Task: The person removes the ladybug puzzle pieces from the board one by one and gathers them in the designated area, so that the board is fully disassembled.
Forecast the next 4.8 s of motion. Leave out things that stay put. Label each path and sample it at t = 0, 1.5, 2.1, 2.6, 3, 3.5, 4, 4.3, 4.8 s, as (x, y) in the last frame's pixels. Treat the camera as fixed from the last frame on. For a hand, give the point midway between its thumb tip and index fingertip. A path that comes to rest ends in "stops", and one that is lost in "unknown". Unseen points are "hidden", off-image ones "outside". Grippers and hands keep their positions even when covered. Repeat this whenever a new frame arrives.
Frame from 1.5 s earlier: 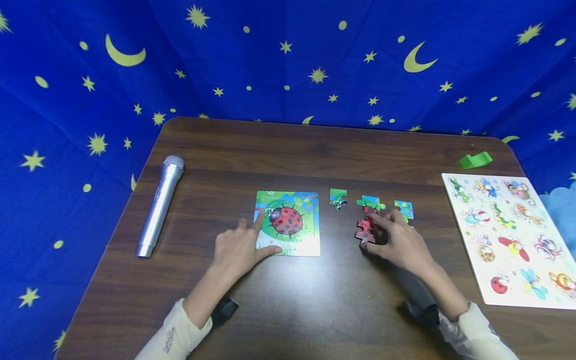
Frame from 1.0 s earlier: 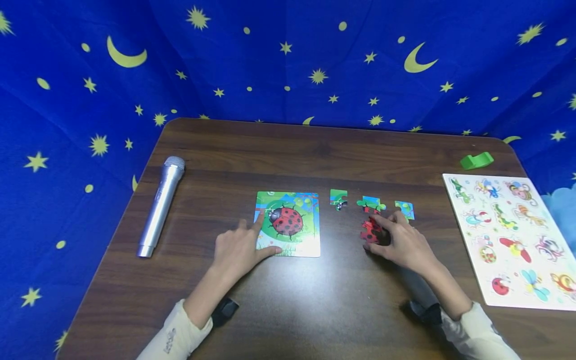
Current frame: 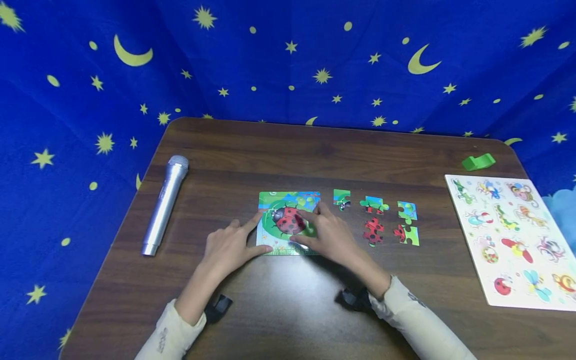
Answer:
green puzzle piece with ladybug head: (273, 219) (272, 219) (271, 219) (272, 220) (275, 218) (315, 217) (342, 219) stops
right hand: (291, 225) (269, 228) (267, 229) (269, 228) (272, 221) (312, 223) (338, 222) stops

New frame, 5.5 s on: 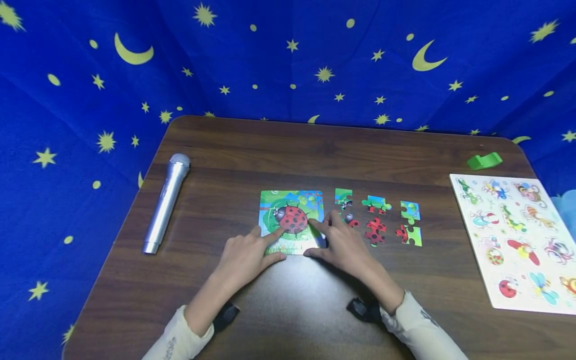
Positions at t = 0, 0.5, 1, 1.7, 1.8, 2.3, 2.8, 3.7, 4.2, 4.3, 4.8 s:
light green corner puzzle piece: (311, 241) (311, 241) (310, 241) (312, 240) (312, 240) (314, 240) (326, 242) (412, 265) stops
left hand: (284, 243) (284, 242) (284, 242) (284, 242) (284, 242) (285, 242) (286, 242) (286, 243) (271, 240) stops
right hand: (304, 237) (304, 238) (303, 238) (306, 237) (305, 238) (307, 240) (322, 243) (404, 264) (391, 259) (380, 257) (310, 241)

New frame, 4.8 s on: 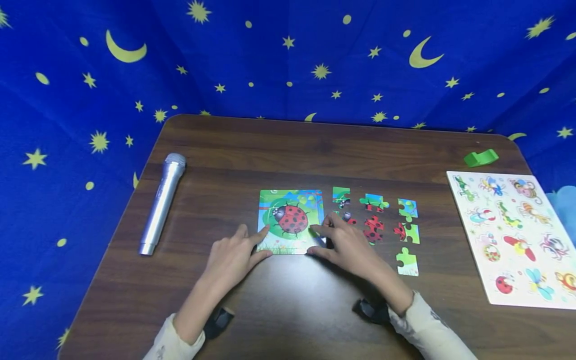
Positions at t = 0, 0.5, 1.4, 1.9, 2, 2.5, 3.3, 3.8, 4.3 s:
green grass edge puzzle piece with side tabs: (290, 242) (289, 242) (292, 240) (290, 240) (291, 240) (310, 242) (371, 256) (370, 257) hidden
right hand: (307, 240) (294, 237) (295, 240) (297, 242) (297, 241) (315, 243) (374, 257) (365, 256) (306, 244)

